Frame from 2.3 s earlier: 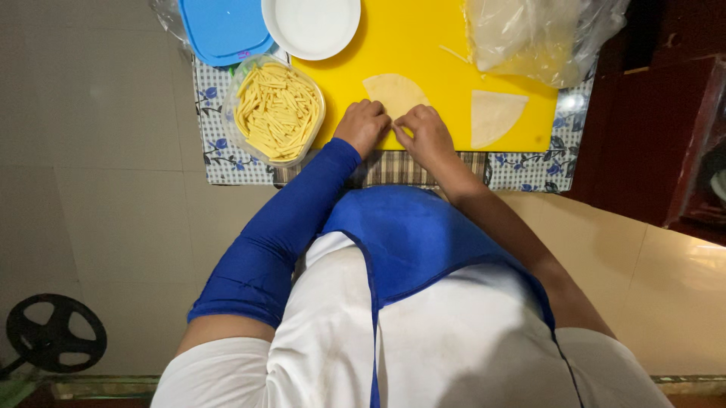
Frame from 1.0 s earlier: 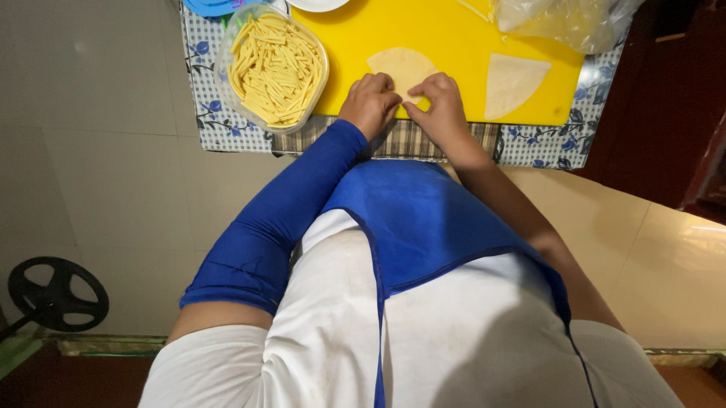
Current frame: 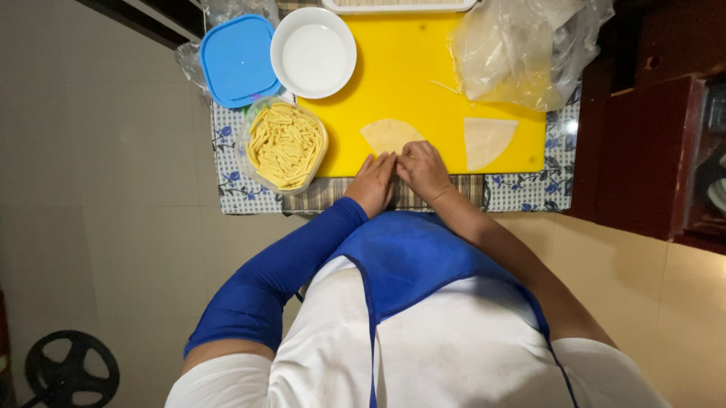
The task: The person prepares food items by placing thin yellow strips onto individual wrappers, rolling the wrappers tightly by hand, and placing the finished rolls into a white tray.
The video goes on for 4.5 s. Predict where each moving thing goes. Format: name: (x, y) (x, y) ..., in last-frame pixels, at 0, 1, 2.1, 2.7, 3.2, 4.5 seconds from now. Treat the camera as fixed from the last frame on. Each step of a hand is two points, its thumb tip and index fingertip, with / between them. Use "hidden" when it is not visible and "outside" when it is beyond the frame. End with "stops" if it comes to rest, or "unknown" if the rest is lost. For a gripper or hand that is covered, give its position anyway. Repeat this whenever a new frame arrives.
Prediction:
fan-shaped pastry wrapper: (391, 137) (385, 141) (376, 136) (382, 140) (380, 137) (380, 143)
left hand: (392, 182)/(392, 154) (403, 201)/(389, 155) (386, 173)/(384, 139) (389, 179)/(390, 146) (393, 176)/(389, 139) (385, 177)/(383, 147)
right hand: (398, 167)/(399, 161) (428, 174)/(428, 164) (390, 157)/(391, 150) (419, 139)/(420, 130) (336, 86)/(336, 62) (408, 193)/(403, 160)

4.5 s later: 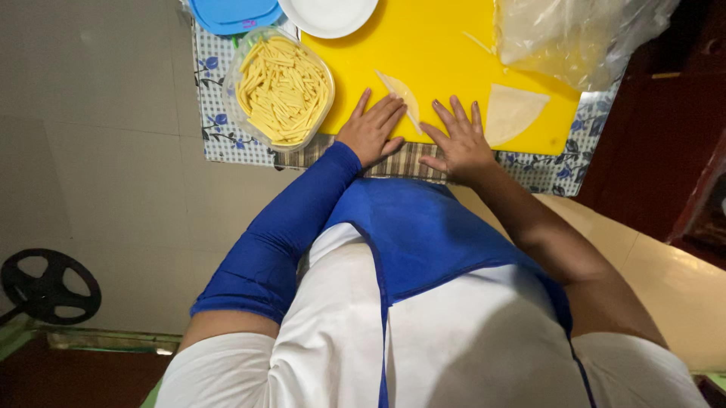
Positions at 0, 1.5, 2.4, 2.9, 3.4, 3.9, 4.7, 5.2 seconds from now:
fan-shaped pastry wrapper: (400, 99) (441, 101) outside outside hidden hidden hidden hidden
clear plastic bag of wrappers: (573, 40) (573, 40) (573, 40) (573, 40) (573, 40) (573, 40) outside (609, 5)
left hand: (399, 138)/(402, 104) (456, 123)/(469, 64) (394, 107)/(389, 64) (391, 102)/(386, 59) (391, 100)/(387, 57) (398, 97)/(394, 55) (401, 116)/(401, 78) (403, 147)/(398, 124)
right hand: (422, 161)/(422, 123) (484, 162)/(505, 138) outside outside outside outside (550, 57)/(589, 27) (624, 40)/(641, 7)

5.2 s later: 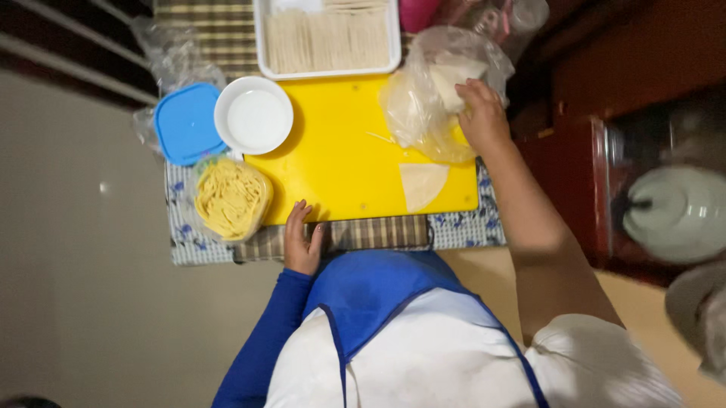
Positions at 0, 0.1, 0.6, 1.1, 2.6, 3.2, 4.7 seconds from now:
small stack of pastry wrappers: (456, 82) (454, 77) (457, 75) (467, 59) (423, 214) (419, 217) (413, 194)
clear plastic bag of wrappers: (442, 91) (443, 89) (445, 88) (437, 101) (427, 138) stops
left hand: (319, 224)/(310, 207) (321, 229)/(310, 212) (324, 236)/(315, 223) (311, 227)/(309, 214) (396, 223)/(395, 196) (406, 210)/(422, 206) (381, 184)/(418, 186)
right hand: (462, 110)/(459, 88) (459, 113)/(453, 87) (461, 94)/(457, 84) (503, 48)/(498, 43) (449, 233)/(445, 226) (416, 235)/(415, 216) (441, 236)/(468, 217)

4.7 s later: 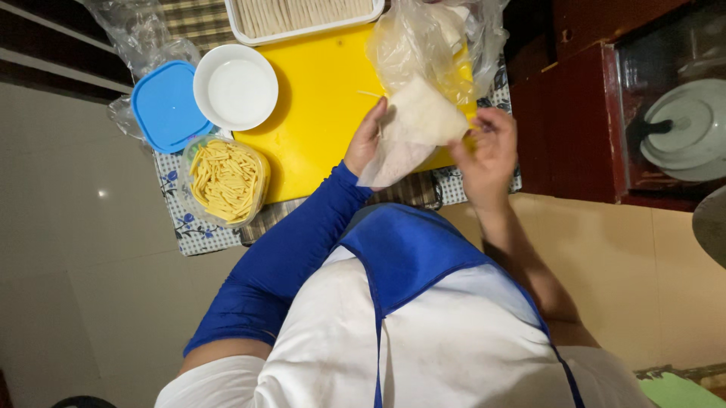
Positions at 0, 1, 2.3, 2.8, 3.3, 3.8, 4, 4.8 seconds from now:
fan-shaped pastry wrapper: hidden (411, 151) (341, 138) (338, 140) (338, 140) (338, 140) (340, 145) (340, 151)
small stack of pastry wrappers: (417, 125) (445, 108) (443, 131) stops
thin yellow cheese strip: (370, 94) (370, 94) (370, 94) (357, 91) (342, 146) (338, 165) (338, 166) hidden
left hand: (381, 102)/(420, 99) (408, 146)/(421, 137) (316, 139)/(318, 133) (305, 176)/(307, 164) (301, 185)/(304, 175) (321, 177)/(324, 169) (332, 180)/(332, 170) (333, 175)/(328, 174)
right hand: (450, 143)/(476, 117) (473, 101)/(471, 99) (361, 126)/(359, 113) (361, 91)/(357, 84) (343, 142)/(340, 136) (350, 157)/(349, 151) (345, 176)/(344, 165) (340, 175)/(343, 171)

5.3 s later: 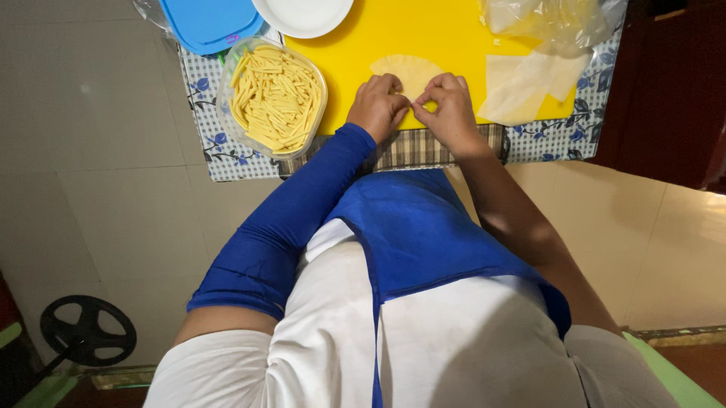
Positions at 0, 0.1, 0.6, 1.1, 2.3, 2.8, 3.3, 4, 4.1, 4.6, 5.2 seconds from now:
fan-shaped pastry wrapper: (408, 75) (409, 75) (406, 74) (404, 72) (405, 74) (402, 67) (398, 61) (399, 70) (403, 71) (418, 76) (421, 77)
left hand: (405, 112)/(404, 108) (405, 111)/(405, 107) (405, 110)/(402, 105) (403, 106)/(398, 103) (414, 143)/(411, 98) (425, 132)/(409, 75) (433, 111)/(415, 54) (398, 119)/(400, 88) (401, 119)/(406, 85) (420, 121)/(424, 76) (422, 118)/(422, 73)
right hand: (415, 107)/(422, 103) (416, 108)/(421, 103) (411, 111)/(414, 104) (411, 108)/(413, 103) (425, 102)/(426, 86) (441, 94)/(442, 77) (419, 78)/(420, 70) (408, 92)/(411, 87) (416, 90)/(421, 82) (468, 69)/(475, 55) (365, 8)/outside

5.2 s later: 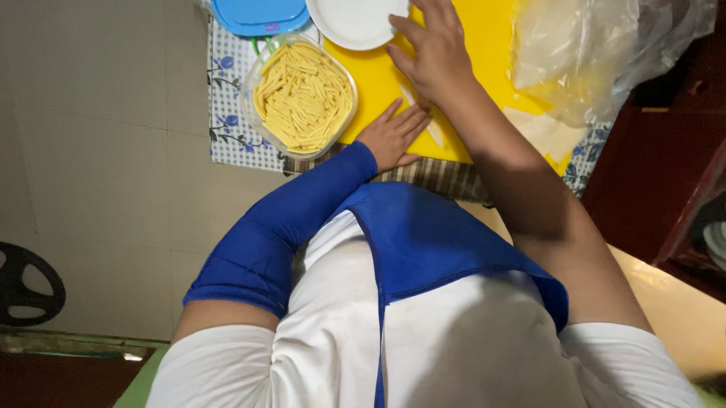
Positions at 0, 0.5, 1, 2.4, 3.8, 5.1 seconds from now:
fan-shaped pastry wrapper: (422, 116) (426, 116) (410, 110) (411, 122) hidden outside
left hand: (417, 159)/(427, 117) (416, 161)/(420, 122) (412, 162)/(416, 119) (414, 167)/(425, 114) (497, 142)/(520, 79) (398, 103)/(389, 67)
right hand: (392, 50)/(396, 20) (370, 40)/(379, 17) (406, 141)/(410, 100) (451, 163)/(461, 134) (504, 214)/(515, 198) outside

